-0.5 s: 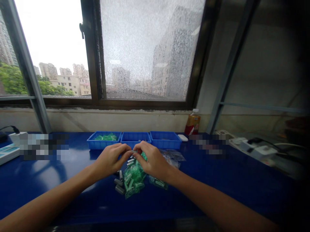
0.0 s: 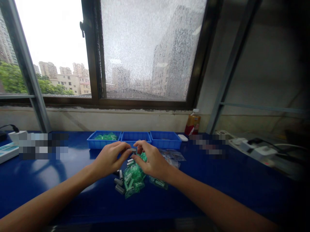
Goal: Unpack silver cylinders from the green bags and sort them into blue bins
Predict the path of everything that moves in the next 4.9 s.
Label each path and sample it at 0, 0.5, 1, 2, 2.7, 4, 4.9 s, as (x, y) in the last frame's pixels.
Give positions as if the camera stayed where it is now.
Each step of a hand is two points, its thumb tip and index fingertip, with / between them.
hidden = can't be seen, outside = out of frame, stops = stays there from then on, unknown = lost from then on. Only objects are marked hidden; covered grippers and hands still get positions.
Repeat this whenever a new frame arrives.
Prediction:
right hand: (134, 155)/(134, 149) (136, 151)/(136, 154) (136, 152)/(135, 153) (136, 151)/(135, 154) (137, 150)/(136, 155) (137, 151)/(134, 152) (135, 152)/(135, 149)

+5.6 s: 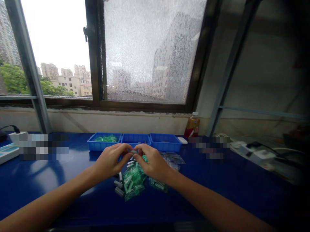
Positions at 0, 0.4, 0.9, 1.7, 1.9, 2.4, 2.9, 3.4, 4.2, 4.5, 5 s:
silver cylinder: (134, 152) (134, 153) (134, 153) (145, 142) (146, 143) (146, 143) hidden hidden hidden hidden hidden
silver cylinder: hidden hidden hidden hidden hidden hidden (133, 156) (134, 155) (133, 150) (134, 152) (135, 152)
left hand: (131, 154)/(132, 152) (131, 154)/(132, 150) (130, 152)/(130, 154) (130, 168)/(130, 165) (129, 168)/(130, 166) (123, 165)/(128, 166) (128, 159)/(133, 161) (129, 158)/(136, 156) (130, 153)/(134, 147) (131, 155)/(136, 148) (131, 155)/(133, 154)
right hand: (135, 155)/(134, 151) (135, 155)/(136, 155) (135, 156)/(134, 150) (147, 142)/(148, 142) (147, 142)/(148, 143) (147, 142)/(148, 144) (138, 151)/(138, 150) (144, 146)/(147, 154) (136, 160)/(136, 154) (137, 157)/(136, 155) (138, 151)/(139, 156)

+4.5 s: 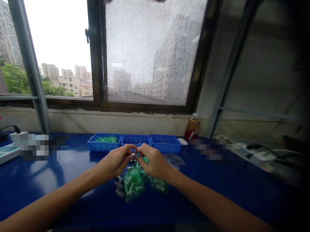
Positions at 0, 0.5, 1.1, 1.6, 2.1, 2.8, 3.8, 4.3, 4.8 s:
left hand: (131, 156)/(136, 149) (131, 156)/(133, 155) (131, 155)/(133, 155) (132, 160)/(136, 155) (131, 156)/(134, 155) (131, 159)/(131, 163) (132, 157)/(136, 154) (130, 154)/(133, 153) (131, 158)/(134, 157)
right hand: (137, 158)/(136, 156) (138, 152)/(139, 157) (137, 156)/(136, 154) (138, 151)/(142, 160) (136, 156)/(136, 156) (136, 158)/(134, 160) (137, 152)/(141, 161) (137, 157)/(137, 153) (137, 153)/(139, 159)

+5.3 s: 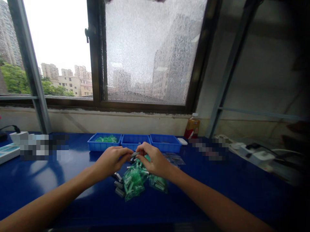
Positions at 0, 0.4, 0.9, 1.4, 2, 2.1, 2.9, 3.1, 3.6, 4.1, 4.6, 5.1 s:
silver cylinder: (135, 154) (136, 156) (135, 154) (144, 142) (146, 144) (146, 144) hidden hidden hidden hidden hidden hidden
green plastic bag: (134, 185) (134, 185) (134, 185) (134, 185) (134, 185) (134, 185) (133, 175) (132, 152) (137, 144) (137, 147) (134, 151) (107, 135)
left hand: (130, 156)/(134, 155) (132, 158)/(134, 157) (133, 155)/(134, 158) (132, 163)/(134, 163) (128, 166)/(130, 167) (128, 166)/(130, 167) (131, 159)/(131, 161) (127, 147)/(126, 148) (130, 148)/(127, 150) (130, 148)/(131, 146) (130, 145)/(129, 151) (101, 132)/(102, 131)
right hand: (138, 157)/(137, 154) (138, 152)/(139, 159) (138, 156)/(137, 154) (144, 142)/(146, 144) (146, 143)/(146, 143) (146, 144)/(146, 142) (136, 154)/(135, 156) (134, 155)/(133, 151) (143, 151)/(136, 143) (139, 149)/(141, 142) (142, 153)/(136, 154) (138, 155)/(137, 154)

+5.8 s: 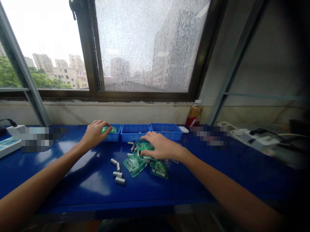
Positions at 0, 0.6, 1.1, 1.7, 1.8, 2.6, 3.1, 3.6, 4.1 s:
green plastic bag: (145, 148) (142, 142) (136, 143) (136, 141) (137, 140) (134, 135) (135, 137) (111, 116) (106, 129)
left hand: (112, 129)/(110, 129) (132, 142)/(133, 147) (131, 142)/(129, 146) (125, 139)/(128, 141) (127, 139)/(130, 140) (127, 137)/(127, 138) (126, 133)/(131, 143) (106, 121)/(106, 121) (97, 128)/(102, 127)
right hand: (142, 155)/(140, 142) (143, 146)/(146, 146) (141, 147)/(141, 146) (137, 139)/(137, 141) (137, 139)/(136, 139) (141, 134)/(139, 142) (143, 138)/(138, 138) (142, 141)/(137, 138) (139, 144)/(137, 143)

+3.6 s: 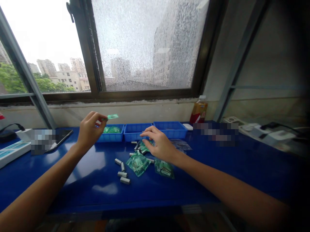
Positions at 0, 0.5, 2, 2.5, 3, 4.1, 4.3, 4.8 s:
green plastic bag: (112, 117) (108, 130) (108, 130) (108, 130) (108, 130) hidden hidden hidden
green plastic bag: (144, 148) (146, 146) (134, 142) (135, 141) (139, 131) (105, 129) stops
green plastic bag: (138, 164) (138, 164) (138, 164) (138, 164) (138, 164) (134, 161) (140, 148) (135, 141)
left hand: (107, 122)/(108, 121) (100, 129)/(104, 128) (136, 147)/(137, 148) (125, 141)/(135, 135) (129, 134)/(132, 139) (118, 136)/(127, 130) (132, 142)/(136, 135) (133, 138)/(131, 129)
right hand: (145, 140)/(139, 138) (142, 144)/(140, 142) (144, 140)/(141, 136) (141, 139)/(136, 137) (147, 136)/(147, 135) (138, 165)/(134, 150) (140, 151)/(136, 138) (144, 147)/(138, 146)

